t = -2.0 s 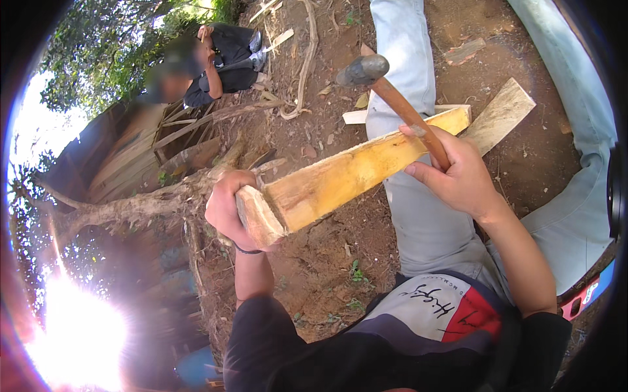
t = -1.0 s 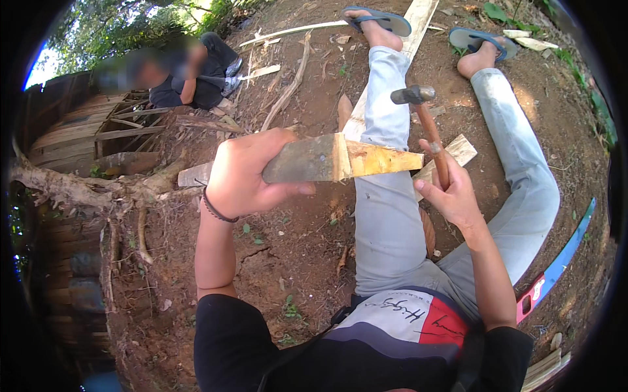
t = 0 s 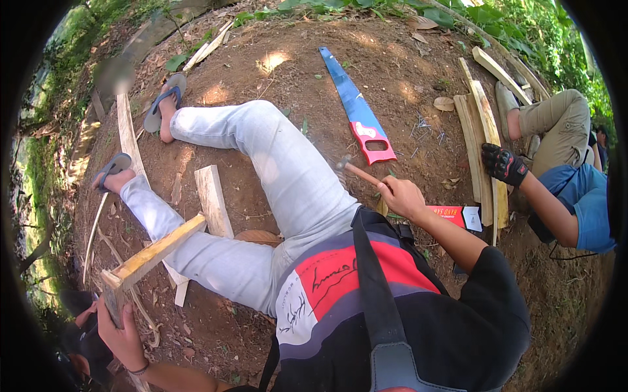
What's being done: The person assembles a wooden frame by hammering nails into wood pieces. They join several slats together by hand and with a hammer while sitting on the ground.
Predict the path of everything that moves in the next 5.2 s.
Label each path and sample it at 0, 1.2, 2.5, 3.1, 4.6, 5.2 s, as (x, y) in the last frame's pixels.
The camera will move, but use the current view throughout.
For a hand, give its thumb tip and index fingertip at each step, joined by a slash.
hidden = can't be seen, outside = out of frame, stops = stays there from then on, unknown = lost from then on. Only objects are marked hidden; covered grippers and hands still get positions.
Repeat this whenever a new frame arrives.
U-shaped wooden frame: (159, 251) (158, 255) (127, 356) (128, 354) (121, 348) (124, 347)
hammer with wooden handle: (365, 176) (375, 184) hidden hidden (380, 168) (376, 163)
metal nail: hidden hidden (105, 300) (104, 299) (91, 284) (91, 281)
left hand: (124, 304)/(104, 292) (128, 314)/(101, 296) (112, 304)/(103, 303) (112, 297)/(104, 297) (97, 274)/(104, 278) (98, 272)/(105, 279)
right hand: (382, 184)/(386, 185) (377, 111)/(380, 109) (99, 280)/(97, 275) (98, 279)/(95, 276) (396, 176)/(394, 173) (388, 174)/(391, 167)

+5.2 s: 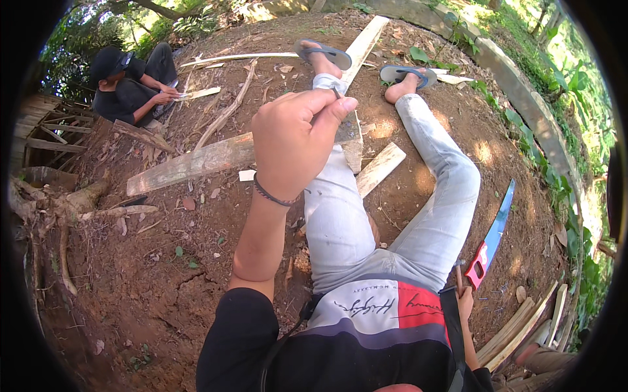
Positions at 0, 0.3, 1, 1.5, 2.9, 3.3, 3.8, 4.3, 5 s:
U-shaped wooden frame: (237, 153) (238, 149) (243, 142) (242, 143) (326, 138) (330, 138) (328, 137) (335, 131) (329, 128)
hammer with wooden handle: (459, 279) (479, 252) (439, 81) (394, 79) (409, 87) (393, 15) (395, 48) (383, 81) outside
left hand: (350, 104)/(333, 111) (351, 101)/(338, 102) (353, 98)/(340, 97) (359, 102)/(343, 101) (302, 154)/(300, 119) (293, 141)/(301, 120) (294, 137)/(297, 128) (296, 131)/(299, 125) (294, 131)/(297, 125)
right hand: (456, 293)/(462, 291) (472, 268)/(473, 266) (479, 146)/(464, 121) (472, 114)/(456, 94) (485, 139)/(471, 111) (518, 108)/(491, 76) (509, 132)/(494, 118) (494, 123)/(486, 102) (546, 78)/(512, 79)

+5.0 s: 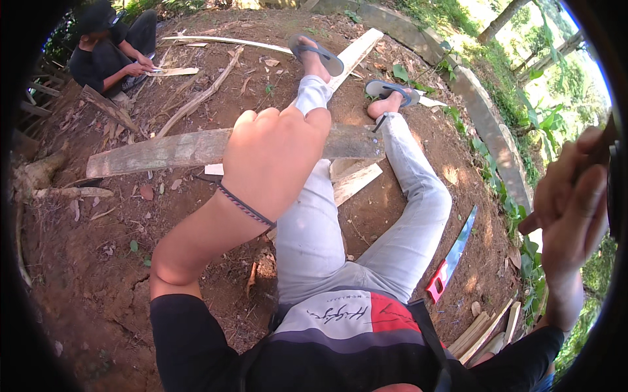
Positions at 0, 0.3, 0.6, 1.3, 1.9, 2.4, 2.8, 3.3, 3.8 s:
U-shaped wooden frame: (339, 141) (342, 141) (337, 140) (342, 141) (342, 136) (344, 134) stops
hammer with wooden handle: (606, 137) (591, 104) (537, 67) (471, 88) (540, 62) (531, 56) (524, 89) (587, 131) (546, 72)
right hand: (571, 169)/(541, 153) (544, 159)/(522, 155) (510, 166)/(500, 164) (538, 151)/(526, 167) (553, 158)/(539, 162) (555, 143)/(535, 155) (485, 164)/(494, 173) (559, 139)/(535, 161) (539, 135)/(520, 146)

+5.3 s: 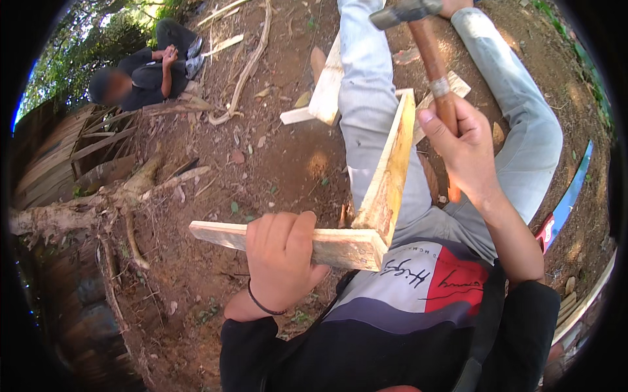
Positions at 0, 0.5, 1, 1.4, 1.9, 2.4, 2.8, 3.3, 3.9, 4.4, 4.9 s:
U-shaped wooden frame: (389, 171) (388, 194) (368, 170) (372, 92) (338, 104) (205, 158) (105, 69) outside outside (163, 126) (210, 61)
hammer with wooden handle: (434, 73) (410, 139) (391, 84) (433, 53) (462, 129) (464, 155) stops
left hand: (316, 252)/(314, 216) (328, 266)/(327, 236) (313, 214)/(299, 183) (323, 130)/(288, 101) (226, 167)/(201, 128) (144, 297)/(136, 247) (120, 212)/(133, 190) (102, 166)/(123, 117) (204, 112)/(219, 113) (202, 122)/(217, 118) (230, 78)/(250, 81)
right hand: (420, 115)/(428, 126) (416, 182)/(404, 167) (368, 128)/(368, 129) (402, 63)/(400, 70) (455, 145)/(463, 116) (394, 95)/(401, 48) outside outside outside outside outside

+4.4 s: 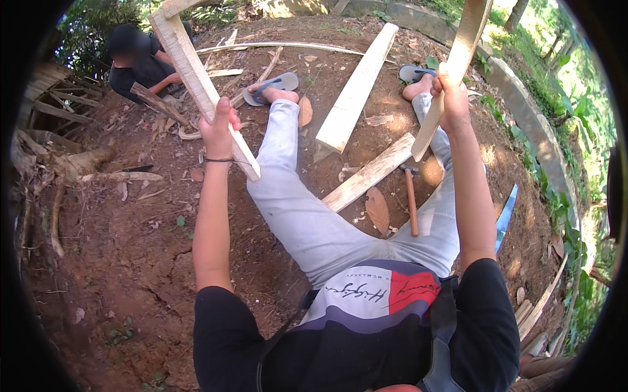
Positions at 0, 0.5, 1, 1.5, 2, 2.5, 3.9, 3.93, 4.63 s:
U-shaped wooden frame: (196, 76) (248, 60) (352, 28) (351, 52) (355, 41) (365, 51) (350, 11) (352, 13) (339, 60)
left hand: (222, 97)/(228, 107) (255, 81)/(264, 94) (282, 116)/(288, 122) (284, 129)/(282, 130) (280, 127)/(280, 127) (290, 124)/(288, 126) (274, 111)/(276, 112) (274, 111)/(276, 113) (282, 172)/(281, 168)
right hand: (440, 63)/(439, 75) (439, 69)/(440, 75) (440, 73)/(440, 79) (435, 93)/(433, 101) (439, 82)/(438, 88) (443, 92)/(442, 96) (448, 84)/(448, 88) (447, 85)/(447, 87) (434, 85)/(434, 84)

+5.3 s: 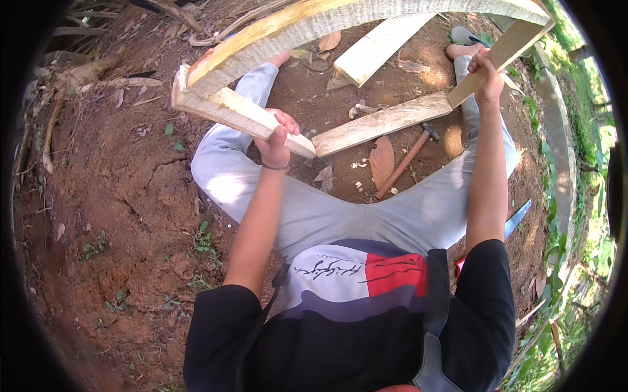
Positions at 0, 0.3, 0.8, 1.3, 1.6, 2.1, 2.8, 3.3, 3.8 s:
U-shaped wooden frame: (368, 10) (382, 14) (392, 20) outside outside outside (392, 34) (399, 24) (397, 33)
left hand: (279, 126)/(276, 116) (283, 129)/(280, 117) (287, 127)/(281, 115) (271, 68)/(275, 67) (278, 81)/(281, 77) (290, 89)/(289, 83) (288, 116)/(287, 104) stops
right hand: (476, 54)/(478, 51) (481, 61)/(484, 59) (483, 62)/(485, 63) (482, 46)/(482, 51) (481, 52)/(482, 52) (489, 73)/(491, 72) (491, 82)/(493, 79) (488, 80)/(490, 77) (486, 82)/(487, 79)

